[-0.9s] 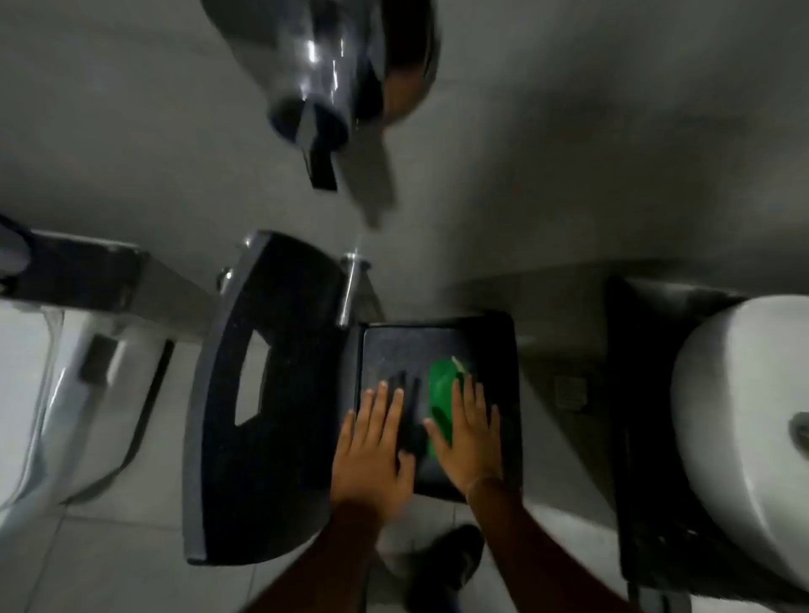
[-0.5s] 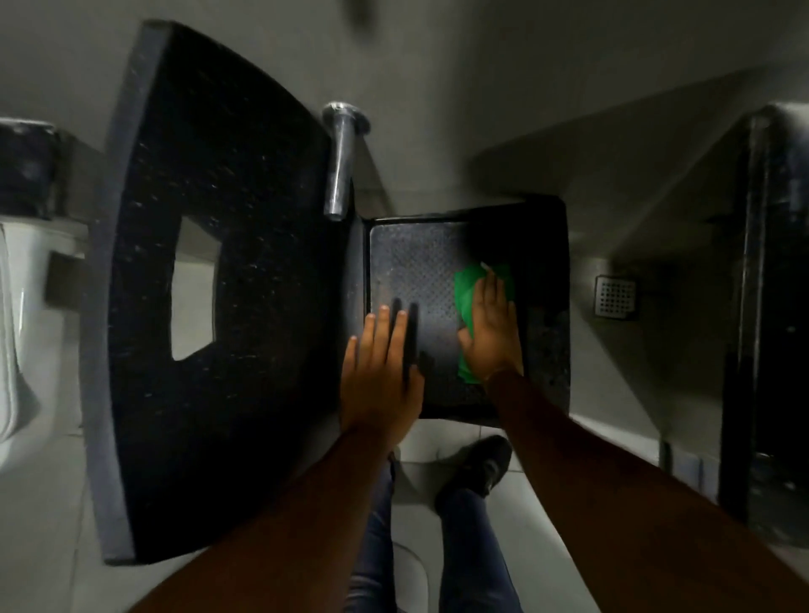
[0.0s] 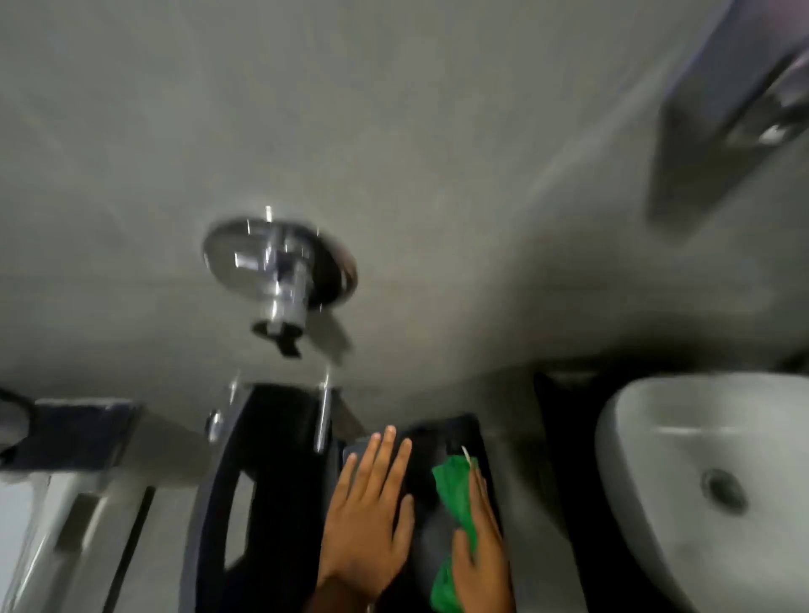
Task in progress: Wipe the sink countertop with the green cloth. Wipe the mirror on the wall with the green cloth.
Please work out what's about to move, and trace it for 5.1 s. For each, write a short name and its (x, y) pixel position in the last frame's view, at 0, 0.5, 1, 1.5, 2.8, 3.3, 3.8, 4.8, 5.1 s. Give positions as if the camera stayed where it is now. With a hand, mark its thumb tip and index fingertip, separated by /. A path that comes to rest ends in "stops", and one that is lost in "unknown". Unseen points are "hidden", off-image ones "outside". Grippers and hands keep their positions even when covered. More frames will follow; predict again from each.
green cloth: (554, 458) hidden hidden hidden outside outside outside hidden hidden

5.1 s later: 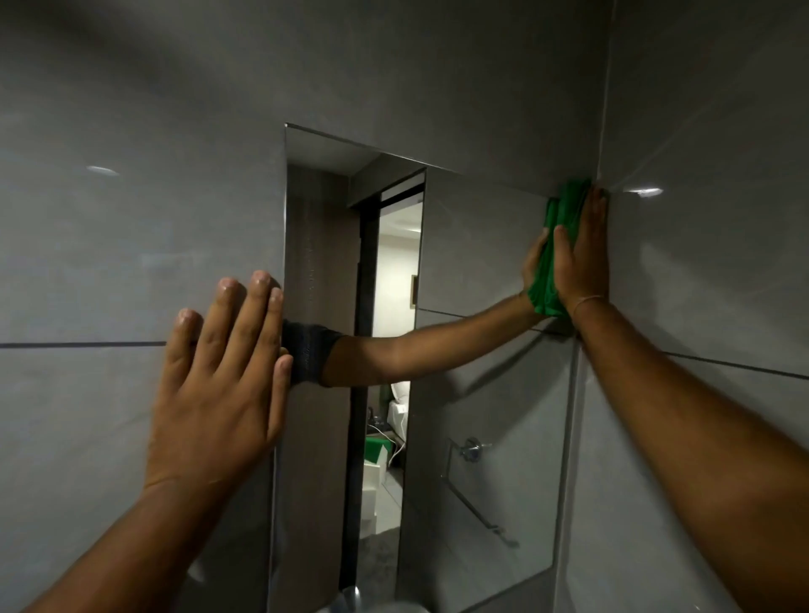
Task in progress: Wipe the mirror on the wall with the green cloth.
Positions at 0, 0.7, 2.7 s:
green cloth: (561, 250) (365, 165) outside
right hand: (561, 227)/(592, 198) (340, 144)/(364, 77) outside

